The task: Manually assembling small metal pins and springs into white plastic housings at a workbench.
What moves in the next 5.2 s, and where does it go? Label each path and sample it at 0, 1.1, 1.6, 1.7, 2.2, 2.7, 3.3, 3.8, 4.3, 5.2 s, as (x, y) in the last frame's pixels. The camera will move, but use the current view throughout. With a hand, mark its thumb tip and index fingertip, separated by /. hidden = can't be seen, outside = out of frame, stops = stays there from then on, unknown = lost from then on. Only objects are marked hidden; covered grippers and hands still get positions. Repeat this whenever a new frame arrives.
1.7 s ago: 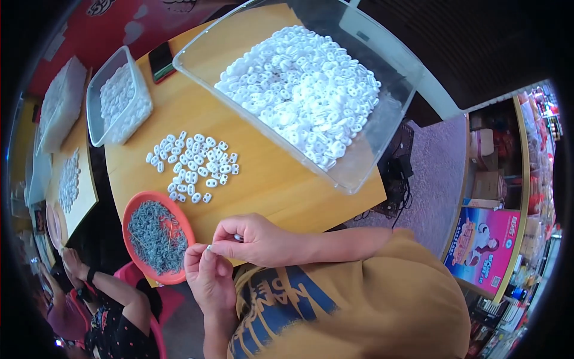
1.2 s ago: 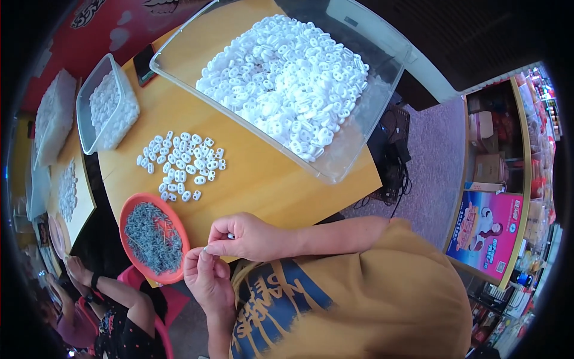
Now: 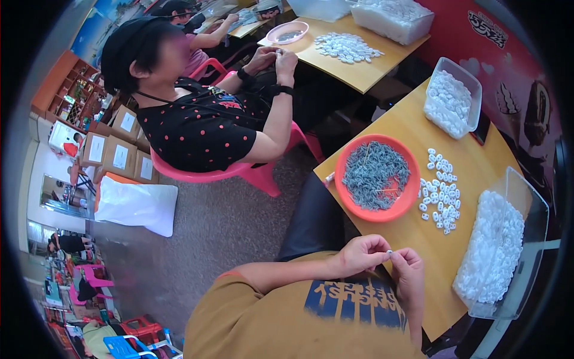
white plastic cord-lock plunger: (389, 253) (389, 236) (388, 233) (388, 234) (392, 244) (394, 248) (396, 251) stops
small metal spring: hidden (394, 240) (392, 239) (391, 240) (395, 250) (397, 254) (398, 255) hidden hidden hidden
left hand: (389, 255)/(388, 254) (388, 238)/(389, 236) (387, 234)/(388, 232) (387, 235)/(388, 232) (391, 243)/(393, 241) (394, 249)/(395, 245) (394, 253)/(398, 248) (393, 255)/(397, 252) (389, 254)/(394, 248) (390, 255)/(393, 246)
right hand: (394, 254)/(395, 256) (412, 255)/(408, 241) (411, 256)/(403, 245) (410, 258)/(403, 246) (404, 262)/(406, 247) (404, 264)/(405, 249) (400, 262)/(405, 247) (401, 264)/(405, 253) (402, 265)/(404, 252) (401, 264)/(408, 243)

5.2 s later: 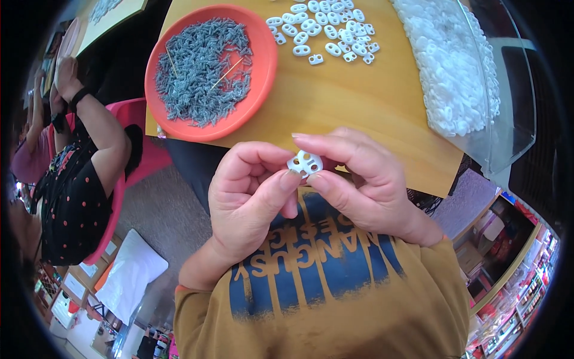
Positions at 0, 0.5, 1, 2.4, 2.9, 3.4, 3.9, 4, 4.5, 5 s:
white plastic cord-lock plunger: (297, 164) (306, 166) (308, 176) (307, 175) (308, 172) (308, 180) (312, 178) (312, 179) (321, 163) hidden
white oval cord-lock housing: (310, 162) (316, 158) (315, 163) (308, 168) (310, 162) (311, 174) (313, 168) (313, 169) (322, 157) (316, 142)
left hand: (288, 176)/(284, 155) (293, 176)/(286, 158) (293, 184)/(284, 168) (296, 183)/(291, 158) (295, 179)/(286, 152) (294, 192)/(288, 164) (294, 188)/(289, 158) (292, 189)/(290, 158) (297, 173)/(305, 148) (292, 131)/(295, 119)
right hand: (318, 177)/(303, 138) (320, 176)/(306, 130) (311, 189)/(302, 132) (310, 191)/(291, 142) (309, 188)/(288, 134) (316, 198)/(287, 145) (318, 205)/(290, 133) (315, 211)/(291, 134) (318, 178)/(306, 127) (313, 158)/(309, 106)

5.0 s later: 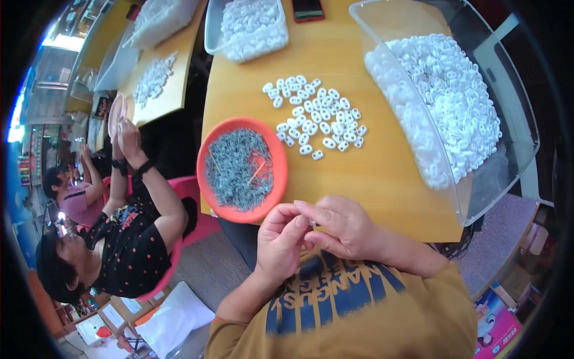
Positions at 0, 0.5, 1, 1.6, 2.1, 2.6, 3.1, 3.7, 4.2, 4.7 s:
red bowl of springs: (241, 170) (241, 170) (241, 160) (237, 160) (236, 159) (229, 163) stops
white plastic cord-lock plunger: (317, 155) (317, 155) (317, 155) (317, 155) (317, 155) (317, 155) (317, 155) (317, 155) (319, 159) (292, 183)
left hand: (297, 215)/(300, 206) (205, 32)/(209, 32) (280, 176)/(280, 157) (279, 188)/(279, 169) (282, 187)/(276, 164) (261, 196)/(258, 175) (307, 185)/(273, 155) (312, 186)/(292, 155) (311, 168)/(313, 158) (283, 181)/(288, 179)
right hand: (310, 234)/(300, 202) (304, 223)/(296, 210) (307, 233)/(299, 223) (304, 224)/(297, 214) (302, 226)/(295, 216) (301, 226)/(294, 215) (309, 235)/(306, 230) (309, 234)/(303, 228) (310, 233)/(305, 229) (311, 228)/(304, 224)

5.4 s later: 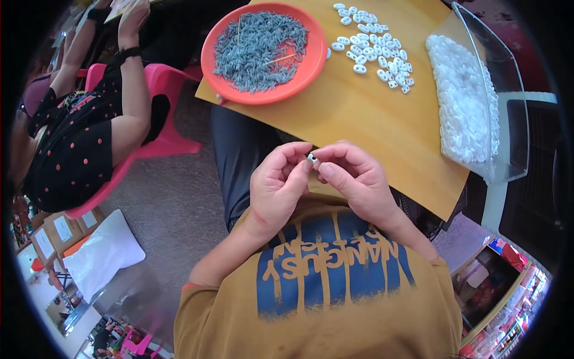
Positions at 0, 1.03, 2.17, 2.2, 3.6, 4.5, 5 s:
white plastic cord-lock plunger: (312, 160) (316, 147) (312, 132) (312, 132) (304, 130) (257, 63) (256, 71)
small metal spring: hidden hidden hidden hidden (277, 61) (265, 63) (263, 68)
left hand: (308, 160)/(309, 150) (312, 152)/(317, 144) (311, 133)/(315, 128) (311, 133)/(315, 128) (298, 131)/(305, 124) (252, 75)/(252, 62) (253, 81)/(249, 69)
right hand: (328, 167)/(317, 157) (310, 64)/(310, 60) (301, 58)/(304, 58) (302, 58)/(304, 58) (282, 55)/(289, 52) (275, 62)/(281, 48) (274, 69)/(279, 54)

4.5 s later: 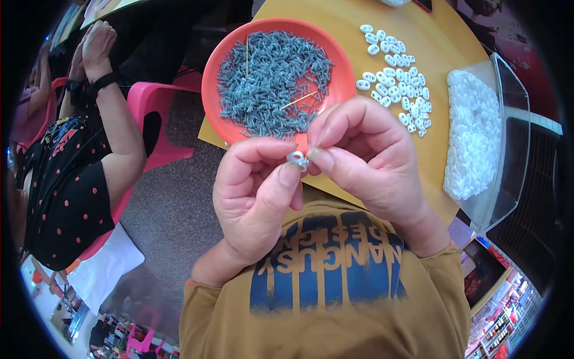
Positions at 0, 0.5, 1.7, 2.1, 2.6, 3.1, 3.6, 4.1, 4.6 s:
white plastic cord-lock plunger: (298, 160) (295, 166) (302, 170) (307, 175) (306, 180) (311, 183) (316, 181) (310, 175) (311, 175)
small metal spring: (307, 160) (304, 165) (311, 169) (316, 173) (317, 178) (319, 181) (324, 181) (319, 175) (324, 175)
left hand: (289, 171)/(287, 147) (289, 174)/(282, 152) (298, 181)/(293, 163) (303, 185)/(296, 167) (303, 190)/(297, 172) (307, 193)/(304, 176) (311, 191)/(309, 171) (303, 179)/(301, 166) (302, 180)/(298, 164)
right hand: (318, 158)/(328, 141) (316, 165)/(324, 149) (323, 171)/(324, 162) (330, 180)/(331, 161) (329, 184)/(335, 173) (327, 186)/(336, 176) (335, 188)/(339, 179) (333, 180)/(338, 165) (333, 184)/(339, 170)

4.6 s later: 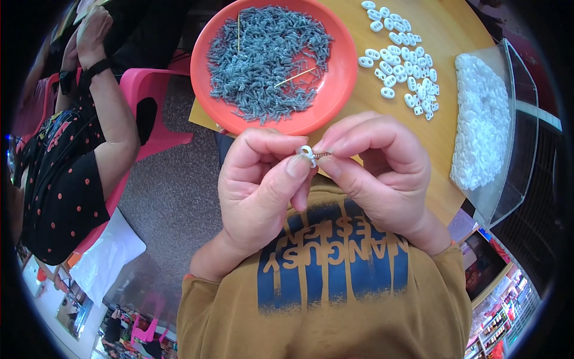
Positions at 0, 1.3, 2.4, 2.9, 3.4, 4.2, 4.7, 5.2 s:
white plastic cord-lock plunger: (307, 155) (307, 156) (288, 147) (276, 143) (271, 149) (261, 150) (268, 138) (284, 145)
small metal spring: hidden hidden hidden hidden hidden hidden (295, 106) (295, 149)
left hand: (297, 161)/(292, 143) (303, 168)/(299, 147) (284, 155)/(280, 139) (266, 148)/(269, 131) (260, 155)/(263, 136) (252, 155)/(255, 139) (259, 145)/(258, 123) (277, 155)/(271, 131)
right hand: (333, 166)/(339, 149) (326, 167)/(323, 153) (323, 61)/(322, 59) (320, 65)/(320, 65) (321, 68)/(321, 67) (310, 64)/(316, 60) (307, 111)/(314, 86) (311, 154)/(315, 127)

